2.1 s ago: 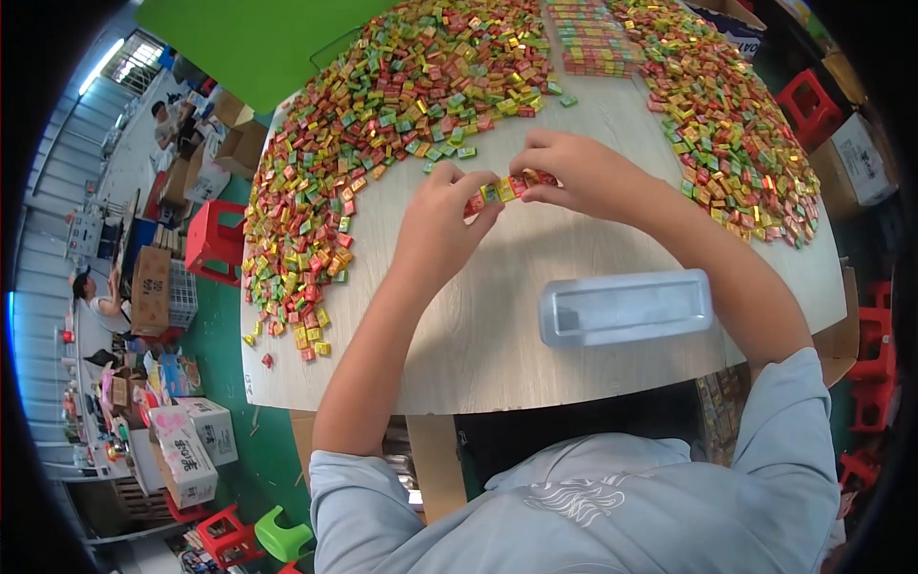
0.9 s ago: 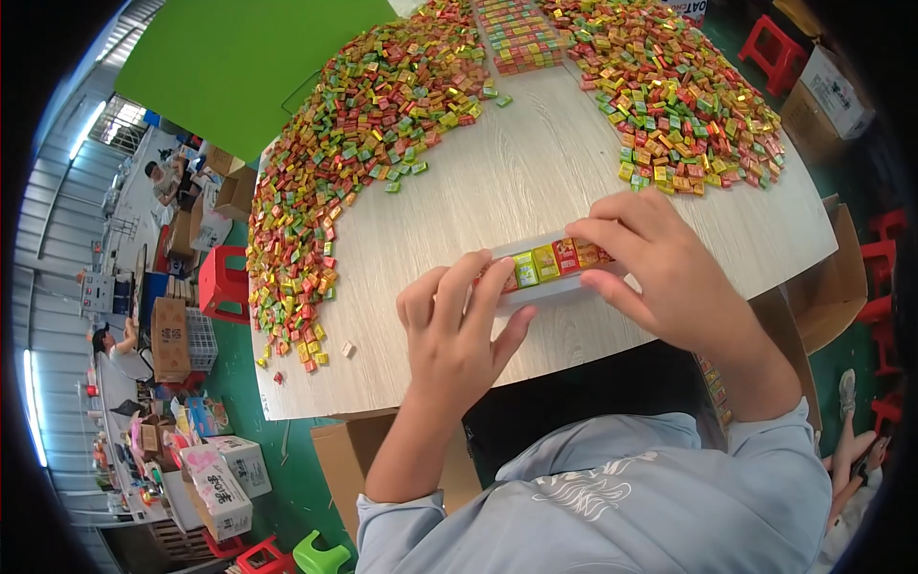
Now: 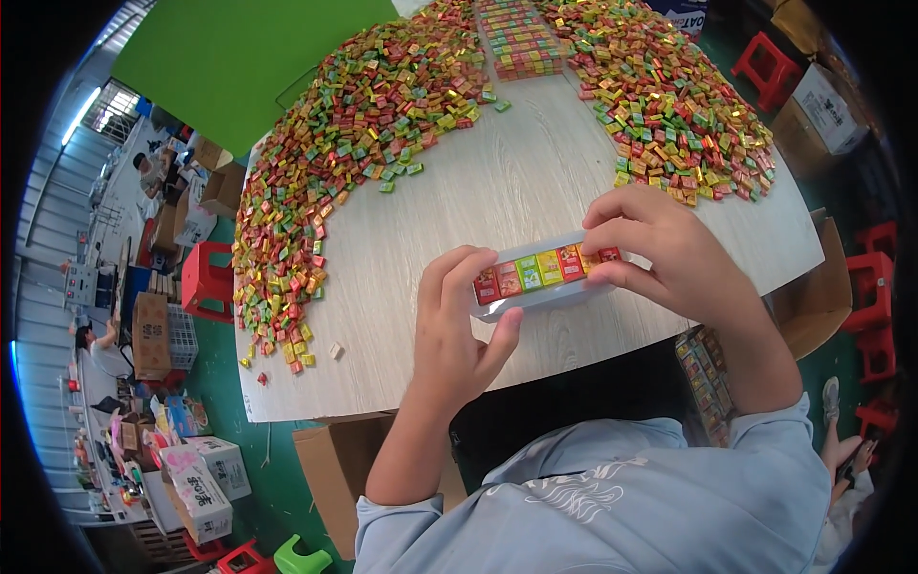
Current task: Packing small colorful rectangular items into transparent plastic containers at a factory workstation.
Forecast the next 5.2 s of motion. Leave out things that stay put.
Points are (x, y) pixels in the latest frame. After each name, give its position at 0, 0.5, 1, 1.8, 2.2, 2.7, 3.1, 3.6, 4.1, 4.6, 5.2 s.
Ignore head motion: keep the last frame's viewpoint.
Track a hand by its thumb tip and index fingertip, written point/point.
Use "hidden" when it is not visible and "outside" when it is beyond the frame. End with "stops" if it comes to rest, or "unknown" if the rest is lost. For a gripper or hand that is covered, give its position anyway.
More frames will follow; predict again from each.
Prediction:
row of colorful mini cartons: (548, 268) (576, 168) (536, 93) (523, 83) stops
clear plastic tray: (548, 273) (589, 171) (541, 95) (524, 84) stops
left hand: (509, 308)/(486, 252) (498, 325)/(441, 260) (420, 352)/(398, 325) (423, 352)/(408, 329) (418, 351)/(408, 331) (420, 348)/(407, 327) (437, 200)/(416, 172) (448, 222)/(436, 216) (442, 229)/(438, 216) (440, 224)/(435, 195) (458, 220)/(444, 190)
right hand: (594, 282)/(594, 251) (644, 181)/(641, 159) (558, 105)/(566, 97) (552, 89)/(547, 79) (546, 77)/(545, 66) (539, 79)/(528, 57) (488, 131)/(486, 119) (487, 135)/(475, 120) (495, 126)/(475, 115) (482, 195)/(462, 183) (458, 148)/(439, 132)

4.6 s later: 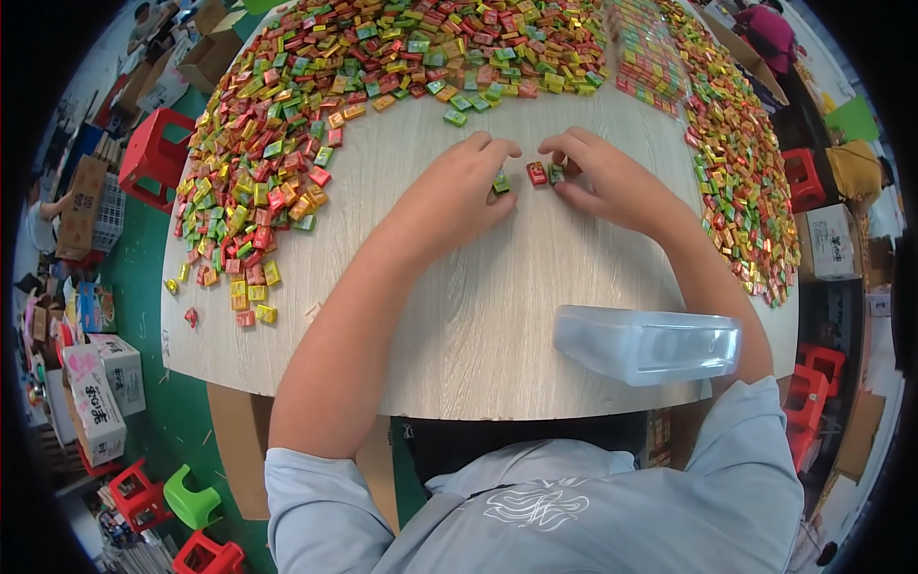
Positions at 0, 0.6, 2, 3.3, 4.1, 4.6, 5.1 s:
row of colorful mini cartons: (502, 182) (522, 179) (496, 165) (496, 173) (504, 172) stops
left hand: (503, 193)/(512, 157) (528, 199)/(527, 157) (505, 181)/(491, 158) (486, 188)/(483, 164) (480, 193)/(484, 162) (489, 186)/(486, 161) (500, 177)/(492, 159)
right hand: (562, 183)/(547, 159) (548, 116)/(534, 87) (534, 118)/(518, 96) (522, 183)/(514, 151) (527, 179)/(519, 146) (551, 131)/(551, 100) (531, 77)/(534, 34)

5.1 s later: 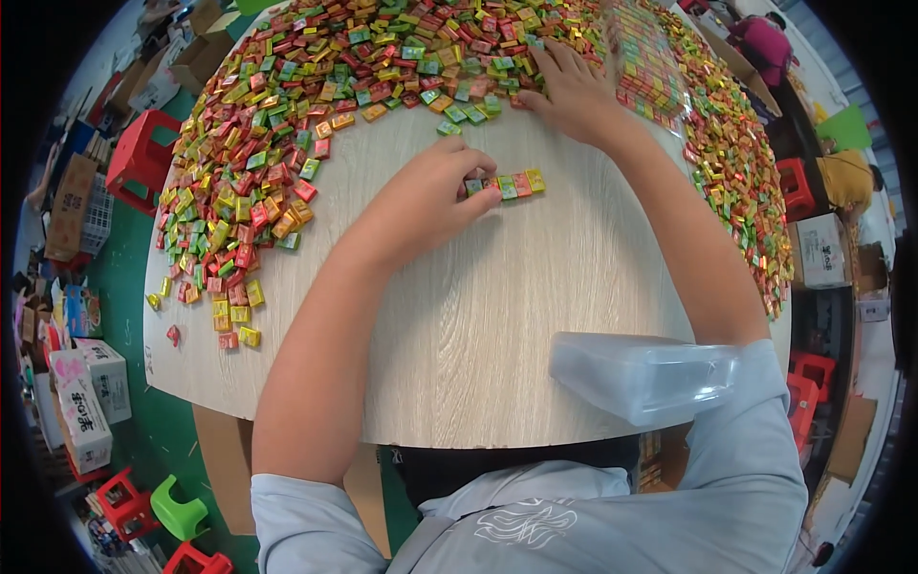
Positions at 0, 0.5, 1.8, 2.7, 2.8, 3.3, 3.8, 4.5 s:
row of colorful mini cartons: (505, 187) (507, 183) (496, 199) (516, 205) (517, 205) (516, 206) (523, 214) (576, 198)
left hand: (494, 192)/(485, 172) (501, 200)/(490, 172) (481, 208)/(497, 182) (491, 225)/(492, 185) (492, 226)/(492, 184) (490, 221)/(496, 184) (499, 225)/(503, 195) (550, 216)/(556, 190)
right hand: (526, 85)/(531, 41) (554, 145)/(551, 101) (550, 220)/(535, 201) (612, 188)/(601, 173) (604, 199)/(595, 185) (560, 213)/(560, 195) (550, 225)/(550, 201) (592, 223)/(591, 185)

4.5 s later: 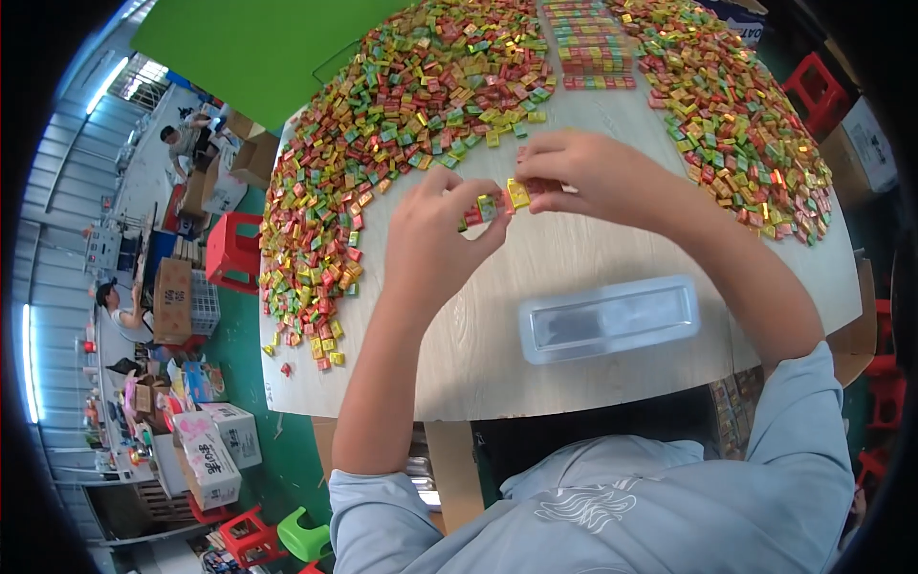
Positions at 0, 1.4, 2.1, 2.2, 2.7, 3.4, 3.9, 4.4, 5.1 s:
row of colorful mini cartons: (502, 201) (604, 305) (651, 363) stops
left hand: (503, 220)/(498, 199) (575, 359)/(535, 310) (478, 280)/(444, 230) (483, 230)/(467, 196) (531, 212)/(535, 194) (525, 212)/(523, 180) (534, 216)/(532, 178) (537, 219)/(534, 191) (520, 182)/(515, 168)
right hand: (542, 212)/(530, 181) (664, 333)/(661, 287) (661, 198)/(646, 177) (620, 181)/(610, 164) (567, 189)/(558, 173) (574, 209)/(563, 182) (562, 206)/(549, 183) (561, 210)/(544, 183) (552, 162)/(539, 137)

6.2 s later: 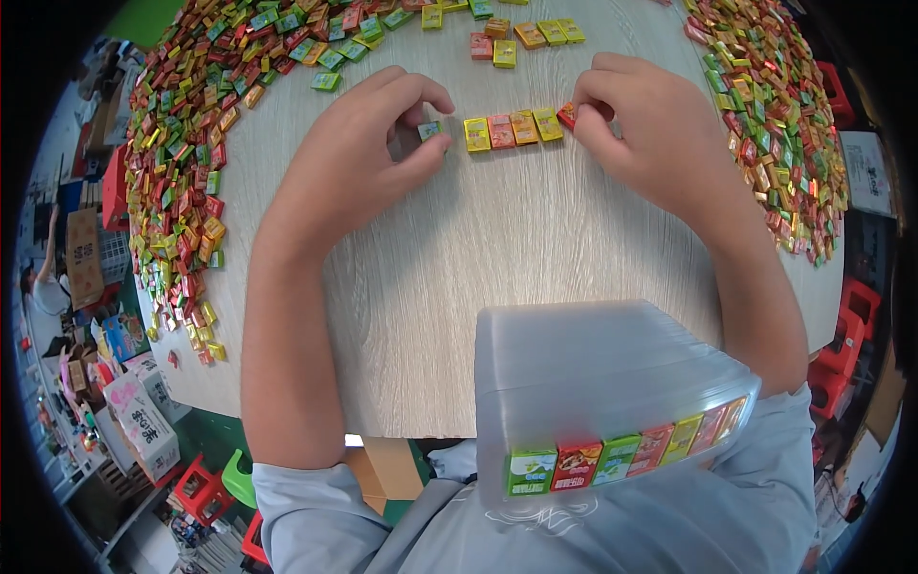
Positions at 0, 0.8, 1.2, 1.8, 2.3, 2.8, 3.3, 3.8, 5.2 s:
left hand: (436, 144)/(440, 113) (458, 166)/(478, 102) (473, 160)/(483, 108) (487, 154)/(489, 113) (488, 156)/(490, 114) (491, 155)/(485, 114) (464, 160)/(449, 113) (440, 133)/(429, 97) (502, 158)/(497, 114)
right hand: (584, 109)/(598, 110) (634, 112)/(600, 93) (599, 139)/(560, 91) (565, 141)/(551, 109) (556, 141)/(539, 94) (548, 135)/(531, 94) (565, 144)/(556, 105) (564, 145)/(555, 104) (559, 150)/(557, 111)

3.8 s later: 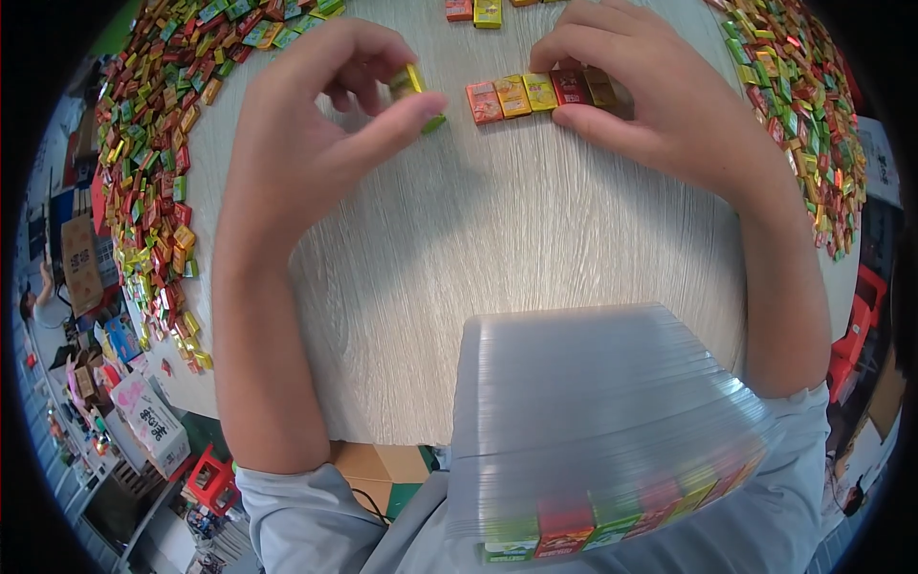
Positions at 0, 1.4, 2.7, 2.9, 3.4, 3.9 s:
row of colorful mini cartons: (658, 507) (658, 507) (658, 507) (658, 507) (648, 429) (650, 421)
clear plastic tray: (648, 509) (648, 509) (648, 509) (648, 509) (644, 433) (641, 425)
left hand: (412, 110)/(395, 69) (488, 134)/(478, 84) (482, 124)/(453, 83) (475, 129)/(443, 74) (468, 501)/(430, 312) (518, 399)/(463, 336)
right hand: (562, 117)/(550, 69) (555, 124)/(551, 77) (561, 113)/(554, 69) (563, 107)/(559, 66) (659, 452)/(691, 422) (684, 420)/(703, 404)

